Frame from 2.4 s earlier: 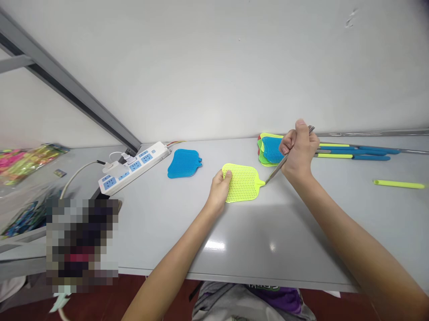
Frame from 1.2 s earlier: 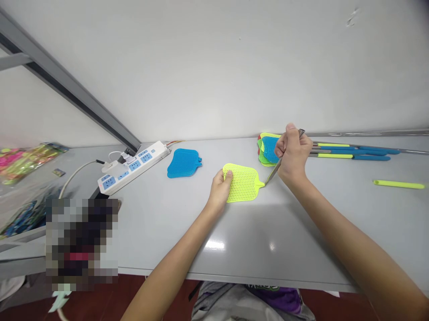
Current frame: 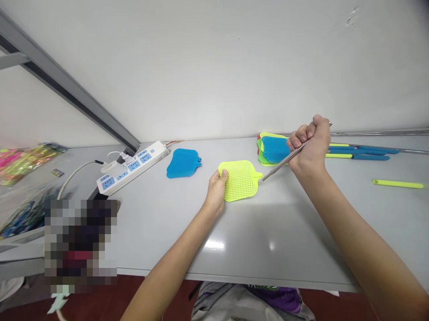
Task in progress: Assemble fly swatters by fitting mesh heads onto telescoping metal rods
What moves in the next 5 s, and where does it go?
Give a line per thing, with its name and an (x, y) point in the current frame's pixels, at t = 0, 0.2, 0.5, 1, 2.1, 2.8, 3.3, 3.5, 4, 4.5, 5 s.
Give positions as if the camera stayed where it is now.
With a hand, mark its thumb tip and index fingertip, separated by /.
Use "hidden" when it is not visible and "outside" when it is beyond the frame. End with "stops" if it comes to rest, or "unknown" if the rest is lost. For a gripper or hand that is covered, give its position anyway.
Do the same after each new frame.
neon yellow mesh swatter head: (239, 180) (239, 179) (238, 179) (243, 178) (244, 180) (259, 183) (273, 218) (279, 230) (280, 240) (281, 247) (280, 250)
telescoping metal rod: (296, 152) (299, 151) (309, 147) (322, 145) (314, 147) (346, 134) (310, 147) (304, 153) (293, 159) (285, 164) (287, 163)
left hand: (229, 169)/(234, 168) (228, 169)/(233, 168) (228, 168)/(232, 169) (235, 169)/(240, 168) (238, 174)/(237, 169) (245, 176)/(231, 164) (279, 206)/(269, 192) (284, 214)/(273, 213) (284, 215)/(276, 228) (285, 216)/(274, 229) (286, 217)/(271, 230)
right hand: (320, 113)/(314, 137) (326, 112)/(320, 136) (347, 109)/(334, 135) (370, 107)/(345, 136) (358, 108)/(334, 138) (385, 88)/(368, 124) (320, 96)/(323, 131) (305, 102)/(314, 134) (286, 113)/(300, 141) (280, 116)/(292, 143) (284, 115)/(297, 143)

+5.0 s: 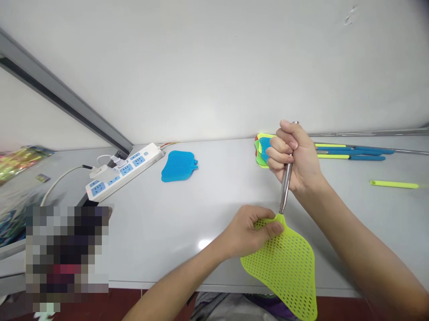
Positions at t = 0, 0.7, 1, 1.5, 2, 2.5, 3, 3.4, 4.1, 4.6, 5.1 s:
neon yellow mesh swatter head: (282, 261) (275, 250) (275, 235) (273, 232) (265, 216) (264, 231) (265, 242) (239, 234) (258, 193) (249, 189) (247, 192)
telescoping metal rod: (288, 169) (291, 165) (294, 163) (295, 163) (303, 154) (294, 163) (291, 164) (286, 162) (350, 143) (341, 141) (332, 146)
left hand: (287, 225)/(272, 239) (282, 221)/(273, 231) (280, 216)/(274, 222) (279, 213)/(274, 220) (269, 200)/(266, 188) (271, 205)/(260, 217) (269, 208)/(265, 223) (257, 195)/(255, 211) (247, 182)/(250, 176) (247, 183)/(254, 179) (247, 184)/(252, 180)
right hand: (285, 118)/(298, 147) (290, 117)/(302, 148) (295, 115)/(304, 148) (297, 115)/(305, 148) (318, 106)/(319, 140) (306, 110)/(306, 145) (296, 115)/(307, 151) (292, 123)/(299, 156) (388, 93)/(386, 129) (372, 101)/(370, 134) (359, 108)/(355, 140)

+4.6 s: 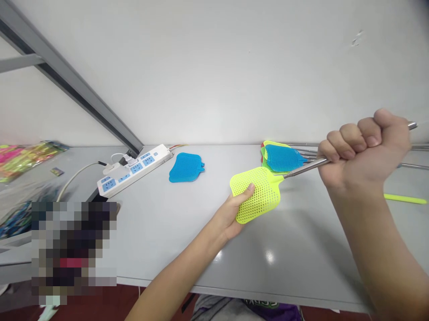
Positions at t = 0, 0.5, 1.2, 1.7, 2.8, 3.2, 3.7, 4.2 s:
telescoping metal rod: (347, 152) (339, 156) (325, 157) (323, 157) (318, 158) (316, 159) (315, 159) (312, 160)
left hand: (254, 187)/(261, 184) (254, 188)/(259, 185) (255, 191)/(259, 189) (254, 190)/(259, 189) (254, 190)/(258, 190) (253, 190)/(255, 191) stops
right hand: (378, 117)/(376, 147) (365, 122)/(361, 151) (346, 126)/(344, 150) (341, 128)/(341, 150) (333, 130)/(337, 150) (330, 133)/(334, 151) (328, 134)/(333, 151) (325, 136)/(330, 153)

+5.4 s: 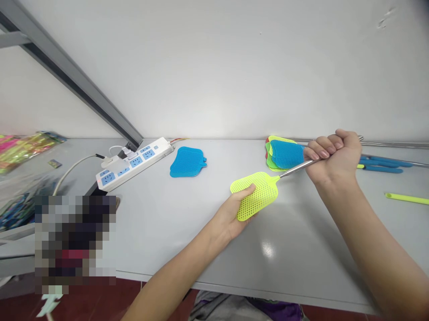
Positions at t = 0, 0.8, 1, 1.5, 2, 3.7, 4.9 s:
telescoping metal rod: (320, 158) (316, 158) (315, 158) (314, 159) (313, 159) (308, 161) (309, 160)

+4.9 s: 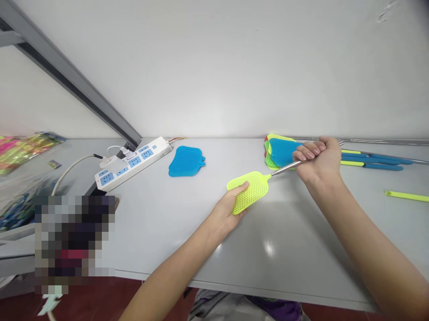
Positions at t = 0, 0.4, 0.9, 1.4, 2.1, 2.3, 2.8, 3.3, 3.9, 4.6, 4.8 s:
telescoping metal rod: (307, 159) (307, 159) (305, 160) (305, 160) (304, 160) (303, 161) (302, 162) (301, 161) (302, 162) (299, 163) (297, 164)
right hand: (319, 138)/(324, 152) (320, 137)/(324, 152) (317, 139)/(322, 153) (316, 139)/(321, 153) (314, 140)/(319, 154) (311, 143)/(318, 155) (310, 145)/(317, 156) (310, 145)/(316, 157) (311, 144)/(317, 156) (307, 146)/(314, 157) (304, 149)/(311, 159)

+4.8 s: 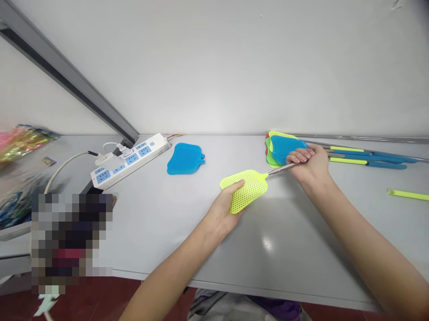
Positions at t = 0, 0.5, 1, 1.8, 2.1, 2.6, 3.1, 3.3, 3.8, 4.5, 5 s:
telescoping metal rod: (299, 162) (298, 161) (301, 161) (307, 156) (308, 156) (307, 156) (306, 158) (303, 159) (295, 164) (300, 162) (300, 161)
right hand: (307, 146)/(313, 157) (306, 147)/(313, 157) (310, 144)/(316, 156) (322, 133)/(324, 151) (324, 130)/(325, 150) (322, 131)/(325, 150) (319, 135)/(323, 151) (316, 137)/(320, 153) (303, 149)/(309, 160) (312, 143)/(317, 156) (311, 143)/(316, 157)

